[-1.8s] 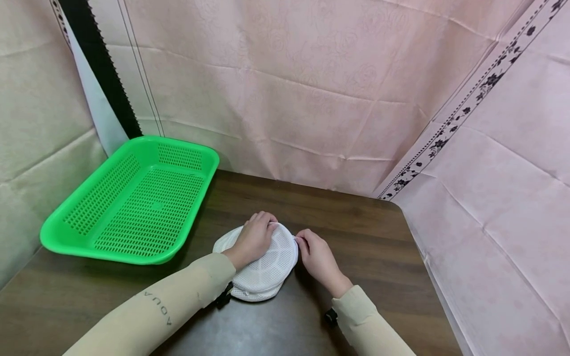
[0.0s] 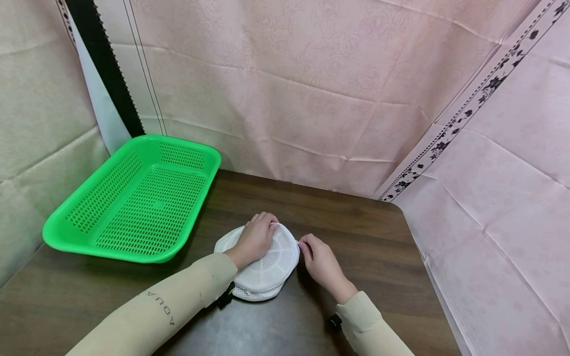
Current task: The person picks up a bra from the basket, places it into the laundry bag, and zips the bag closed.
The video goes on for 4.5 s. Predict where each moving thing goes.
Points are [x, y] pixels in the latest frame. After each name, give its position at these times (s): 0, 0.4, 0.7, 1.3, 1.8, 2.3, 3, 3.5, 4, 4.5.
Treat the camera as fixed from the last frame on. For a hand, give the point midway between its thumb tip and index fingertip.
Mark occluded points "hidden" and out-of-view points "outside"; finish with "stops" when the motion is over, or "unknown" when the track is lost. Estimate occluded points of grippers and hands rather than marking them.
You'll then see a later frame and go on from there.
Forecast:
left hand: [275, 225] [275, 225] [275, 225] [276, 224] [282, 230] [284, 235] [281, 243] stops

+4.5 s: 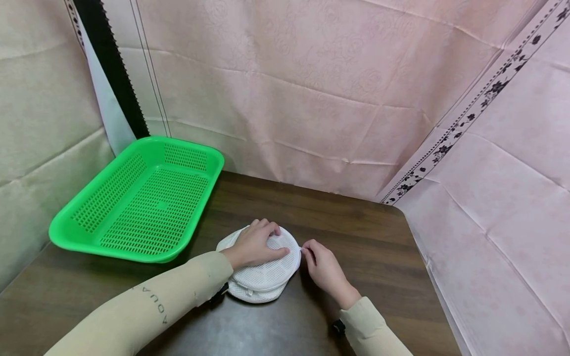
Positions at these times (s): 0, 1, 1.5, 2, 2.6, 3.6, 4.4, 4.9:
left hand: [281, 245] [282, 238] [283, 238] [282, 238] [279, 228] stops
right hand: [300, 252] [301, 255] [301, 256] [302, 258] [303, 243] [301, 236] [302, 239] [304, 241]

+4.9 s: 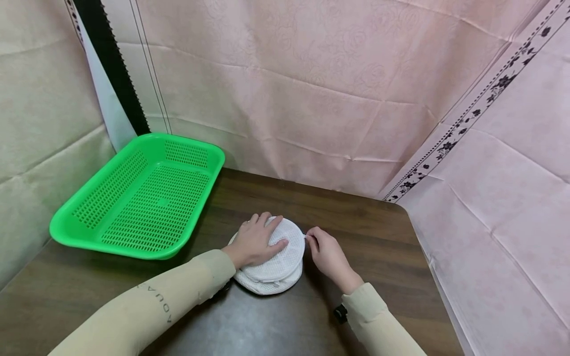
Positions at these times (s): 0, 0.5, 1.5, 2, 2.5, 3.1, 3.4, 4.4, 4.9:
right hand: [305, 239] [305, 241] [306, 246] [307, 247] [307, 249] [306, 251] [306, 252] [306, 261] [302, 265]

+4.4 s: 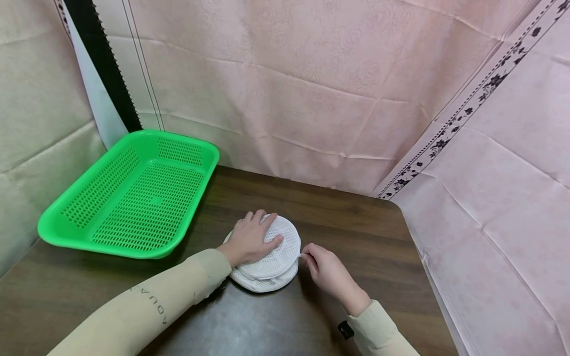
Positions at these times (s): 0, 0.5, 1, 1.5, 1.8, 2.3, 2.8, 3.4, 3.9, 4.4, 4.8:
white round mesh laundry bag: [264, 253] [264, 253] [264, 253] [267, 249] [268, 250] [269, 265] [267, 272] stops
right hand: [301, 258] [298, 263] [299, 262] [302, 258] [302, 257] [308, 248] [301, 252] stops

